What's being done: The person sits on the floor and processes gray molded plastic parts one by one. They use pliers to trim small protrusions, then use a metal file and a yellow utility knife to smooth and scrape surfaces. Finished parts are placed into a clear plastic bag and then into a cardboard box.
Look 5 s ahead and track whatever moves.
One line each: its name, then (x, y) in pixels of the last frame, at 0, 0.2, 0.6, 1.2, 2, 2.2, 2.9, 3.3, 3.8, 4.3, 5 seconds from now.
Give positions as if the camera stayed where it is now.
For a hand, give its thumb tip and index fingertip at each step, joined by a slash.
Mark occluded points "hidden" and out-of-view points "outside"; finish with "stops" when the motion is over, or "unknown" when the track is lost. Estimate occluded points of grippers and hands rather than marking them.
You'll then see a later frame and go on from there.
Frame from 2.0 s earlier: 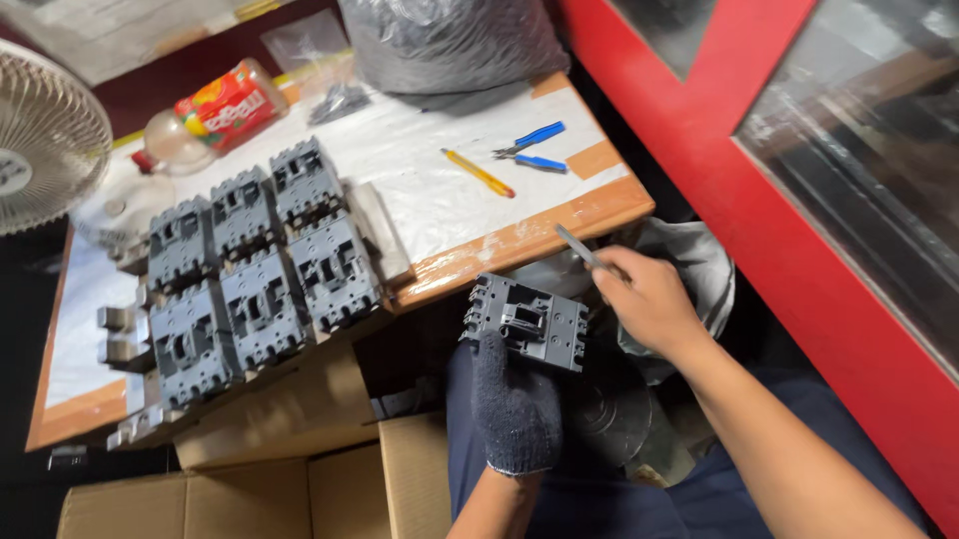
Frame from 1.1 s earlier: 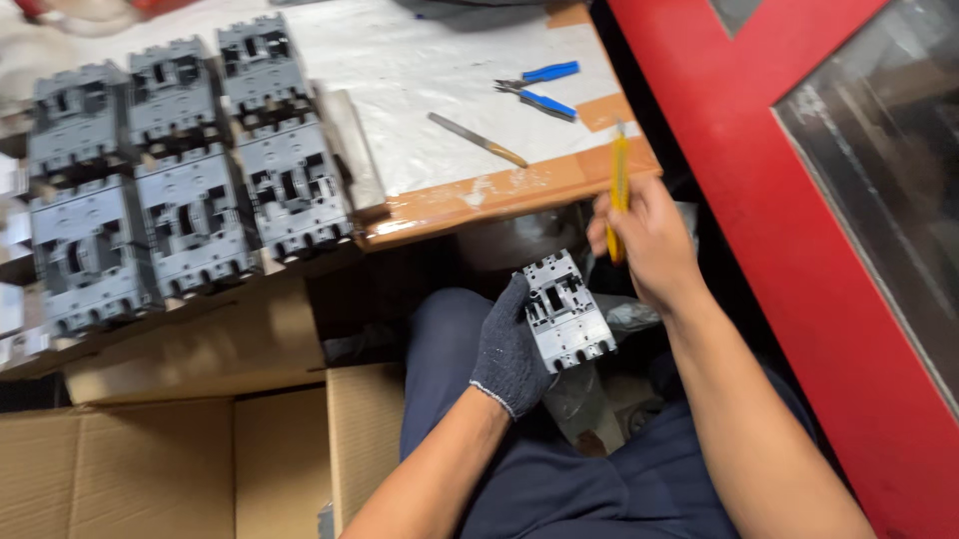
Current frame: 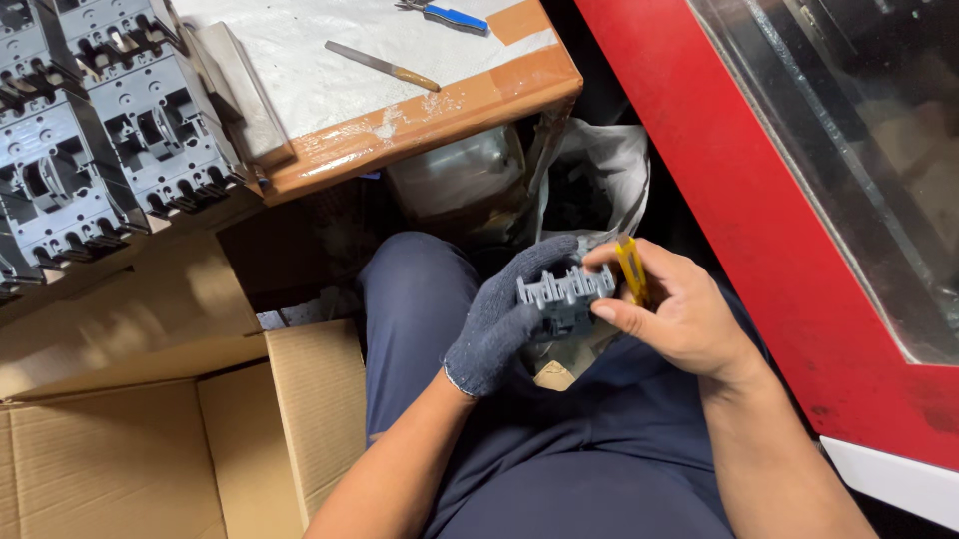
yellow utility knife: (632, 271) (641, 285) (582, 340) (527, 329) (498, 356) (533, 341) (512, 341) (524, 315) (552, 290) (542, 300) (586, 294)
gray molded plastic housing: (568, 295) (573, 306) (517, 283) (487, 265) (482, 250) (475, 248) (467, 253) (457, 251) (466, 253) (461, 256) (481, 263)
left hand: (540, 310)/(570, 246) (549, 335)/(572, 251) (465, 243)/(523, 232) (435, 228)/(502, 222) (441, 225)/(479, 204) (435, 231)/(477, 201) (437, 242)/(474, 204) (425, 235)/(468, 202) (415, 226)/(479, 213) (413, 232)/(464, 209) (449, 261)/(479, 194)
right hand: (597, 309)/(593, 267) (603, 327)/(597, 287) (567, 339)/(565, 321) (528, 340)/(532, 334) (495, 377)/(495, 373) (518, 345)/(525, 338) (508, 362)/(510, 333) (521, 334)/(522, 306) (542, 308)/(543, 276) (538, 315)/(539, 291) (574, 311)/(552, 285)

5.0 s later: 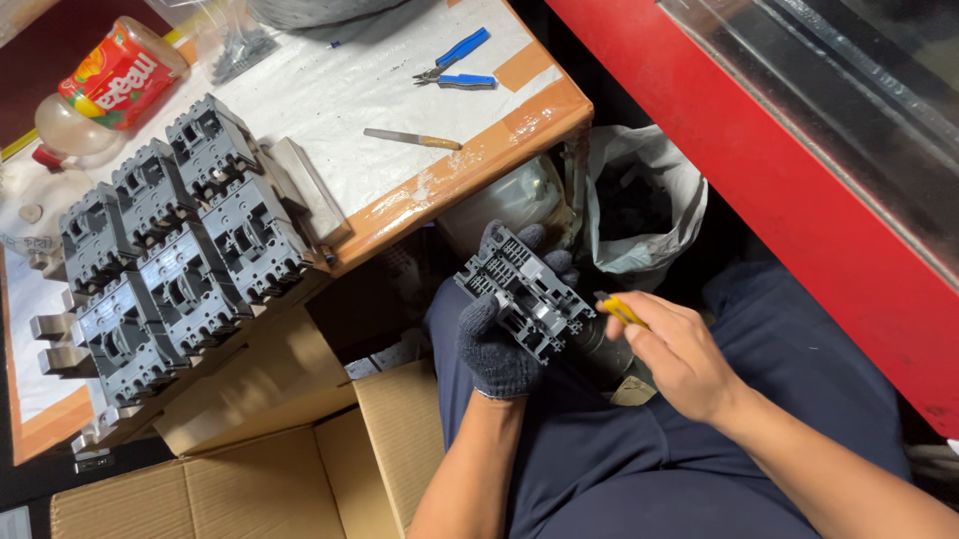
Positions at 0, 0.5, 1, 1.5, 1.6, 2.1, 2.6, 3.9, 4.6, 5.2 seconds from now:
yellow utility knife: (626, 314) (575, 325) (566, 319) (571, 321) (572, 319) (577, 337) (655, 270) (579, 377) (600, 350) (598, 341)
gray molded plastic housing: (524, 296) (534, 295) (534, 296) (537, 296) (539, 295) (533, 302) (580, 337) (538, 293) (533, 295) (525, 291)
left hand: (492, 301)/(515, 231) (500, 303)/(510, 233) (500, 301)/(506, 238) (500, 304)/(506, 235) (504, 304)/(508, 233) (488, 299)/(506, 234) (517, 289)/(585, 269) (499, 271)/(552, 246) (498, 277)/(534, 246) (491, 284)/(528, 243)
right hand: (627, 328)/(602, 305) (587, 350)/(603, 348) (590, 341)/(597, 340) (585, 346)/(598, 346) (590, 345)/(600, 346) (592, 352)/(598, 342) (622, 326)/(614, 271) (587, 387)/(577, 373) (604, 360)/(588, 334) (604, 351)/(587, 330)

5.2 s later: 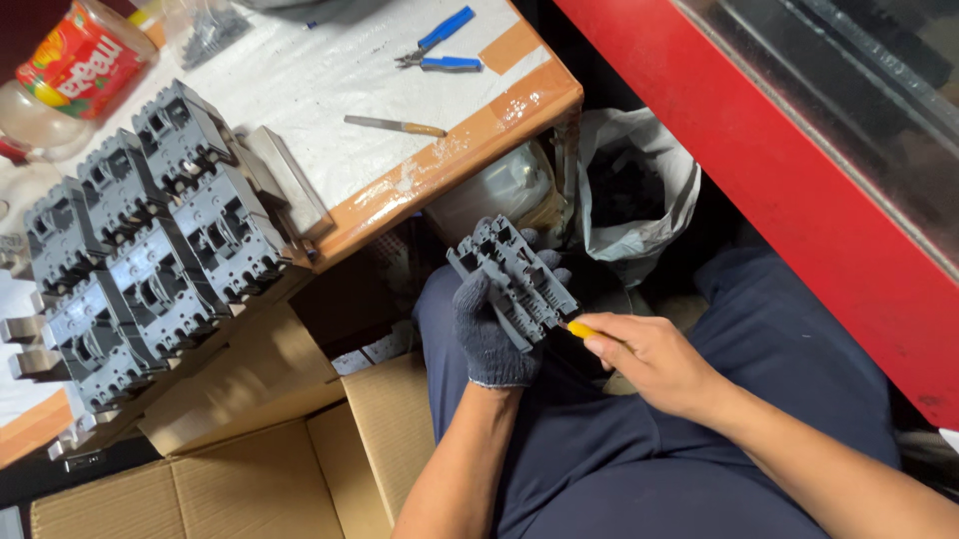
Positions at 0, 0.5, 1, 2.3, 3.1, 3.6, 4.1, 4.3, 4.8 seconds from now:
yellow utility knife: (589, 332) (637, 310) (637, 305) (644, 300) (657, 299) (659, 295) (656, 287) (655, 288) (643, 286)
gray molded plastic housing: (514, 283) (514, 286) (511, 289) (503, 285) (494, 282) (483, 285) (58, 176) outside outside
left hand: (478, 277)/(516, 234) (475, 296)/(492, 216) (475, 304)/(492, 215) (464, 283)/(504, 220) (457, 278)/(510, 221) (453, 271)/(505, 216) (169, 170)/outside outside (41, 240)/(40, 232)
right hand: (595, 343)/(577, 322) (630, 330)/(607, 302) (638, 328)/(610, 281) (647, 321)/(618, 284) (660, 318)/(633, 287) (661, 311)/(642, 288) (644, 295)/(623, 278) (635, 287)/(619, 273) unknown

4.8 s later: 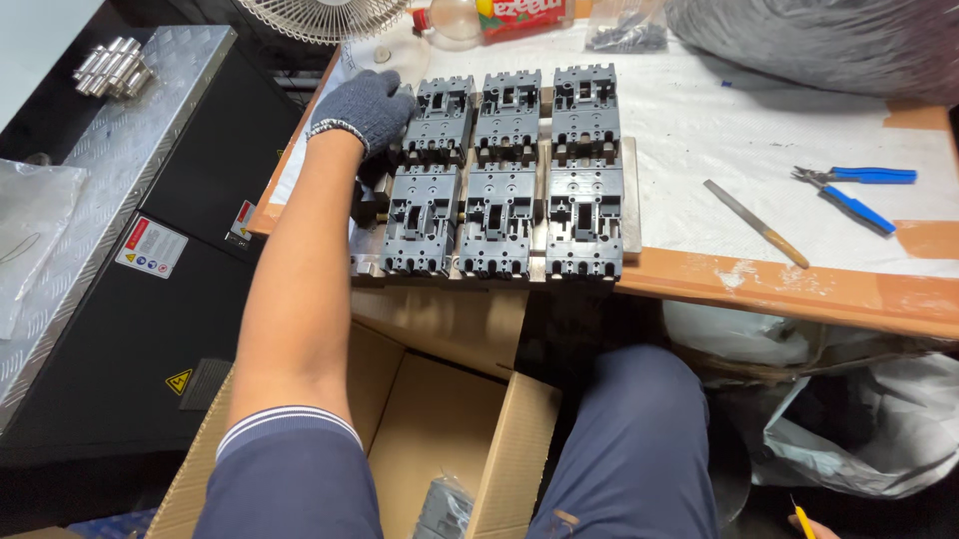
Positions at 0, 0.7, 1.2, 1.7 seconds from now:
yellow utility knife: (807, 520) (785, 501) (810, 519) (851, 308)
gray molded plastic housing: (421, 222) (421, 222) (419, 222) (639, 264)
left hand: (411, 109)/(410, 100) (402, 94)/(412, 86) (417, 154)/(392, 146) (587, 290)/(577, 222)

